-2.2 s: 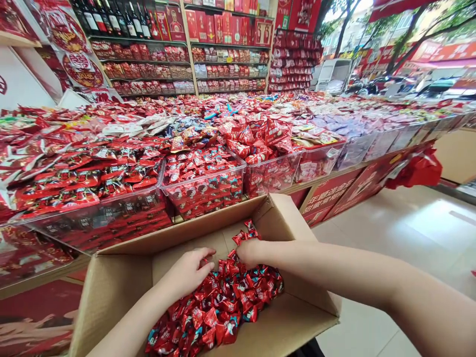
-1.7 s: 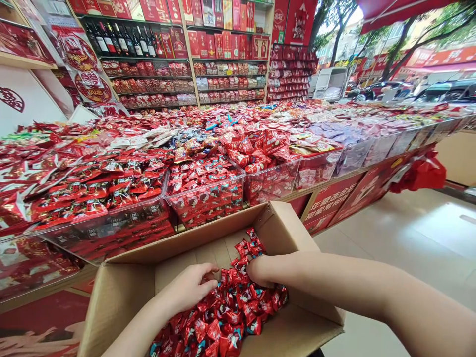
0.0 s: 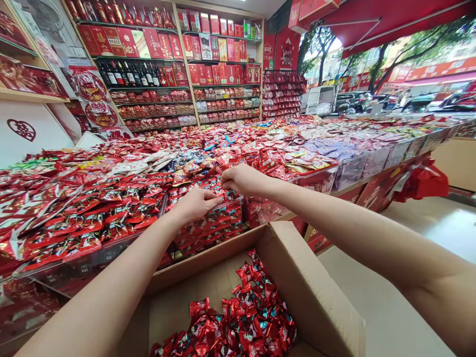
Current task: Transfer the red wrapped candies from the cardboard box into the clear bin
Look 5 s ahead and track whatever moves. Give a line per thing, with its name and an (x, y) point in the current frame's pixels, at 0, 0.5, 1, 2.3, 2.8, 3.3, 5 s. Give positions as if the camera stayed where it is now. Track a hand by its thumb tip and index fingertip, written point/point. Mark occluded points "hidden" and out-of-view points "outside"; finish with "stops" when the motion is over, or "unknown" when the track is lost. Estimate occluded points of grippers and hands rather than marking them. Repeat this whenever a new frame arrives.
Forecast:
left hand: (225, 201)/(221, 210) (226, 200)/(223, 207) (225, 199)/(220, 209) (221, 193)/(216, 207) (225, 333)/(240, 331) (209, 309)/(216, 294) unknown
right hand: (225, 185)/(222, 188) (229, 196)/(226, 197) (231, 199)/(229, 201) (231, 193)/(225, 196) (248, 326)/(242, 320) unknown

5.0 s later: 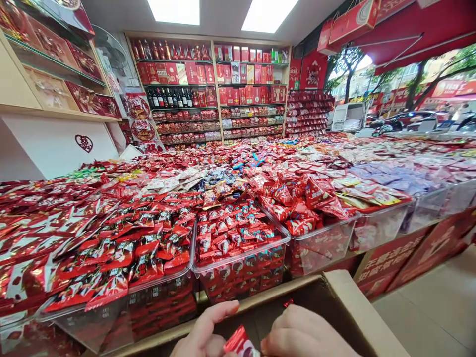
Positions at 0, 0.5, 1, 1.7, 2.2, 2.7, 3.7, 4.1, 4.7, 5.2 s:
red wrapped candy: hidden hidden hidden hidden hidden outside outside (248, 330) (224, 223) (222, 225)

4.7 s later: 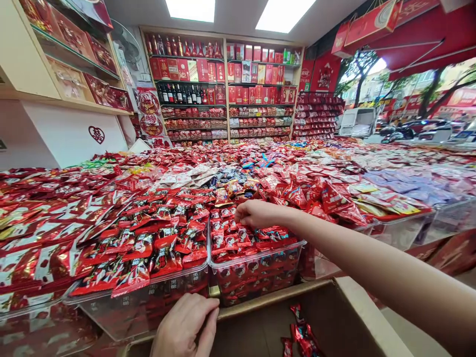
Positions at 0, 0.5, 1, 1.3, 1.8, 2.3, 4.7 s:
red wrapped candy: hidden hidden hidden hidden hidden outside (244, 223)
left hand: (213, 315)/(221, 308) (213, 314)/(221, 306) (212, 316)/(220, 307) (215, 313)/(222, 307) (222, 314)/(227, 306) (223, 314)/(226, 305) unknown
right hand: (244, 223)/(236, 224) (242, 224)/(235, 224) (239, 229)/(233, 231) outside outside outside (250, 219)/(247, 224)

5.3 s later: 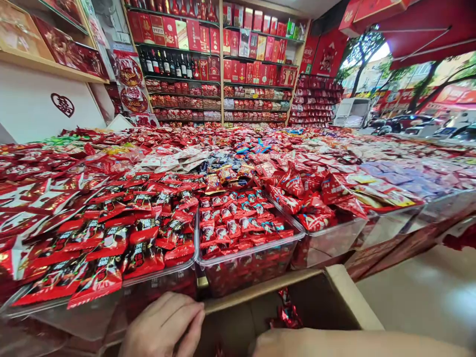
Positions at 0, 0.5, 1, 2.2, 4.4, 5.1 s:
left hand: (197, 314)/(207, 312) (202, 314)/(209, 311) outside/(269, 352) outside/(251, 348) (181, 325)/(198, 316) (190, 326)/(201, 319)

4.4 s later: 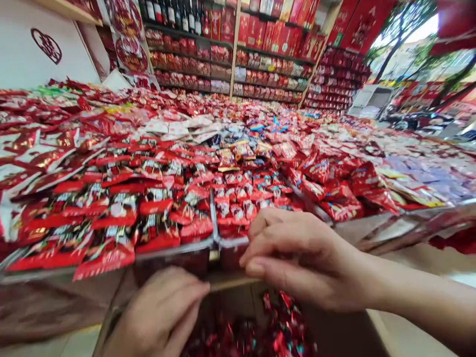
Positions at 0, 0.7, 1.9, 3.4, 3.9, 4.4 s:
red wrapped candy: hidden hidden (275, 338) (235, 205) (235, 223) hidden
left hand: (193, 299)/(211, 292) (202, 300)/(213, 294) (272, 326)/(275, 309) unknown
right hand: (249, 271)/(246, 281) outside/(210, 345) (291, 343)/(279, 321) (246, 208)/(237, 213) (243, 223)/(238, 228) (262, 224)/(252, 225)

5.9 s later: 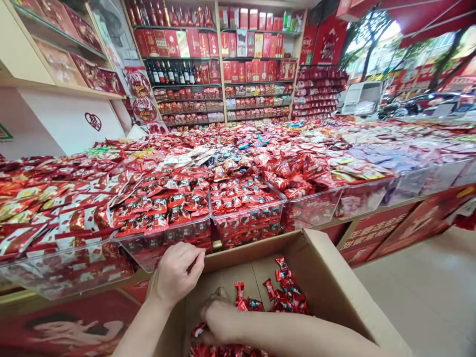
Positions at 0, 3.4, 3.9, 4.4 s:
right hand: (200, 337)/(201, 322) (255, 205)/(253, 211) unknown

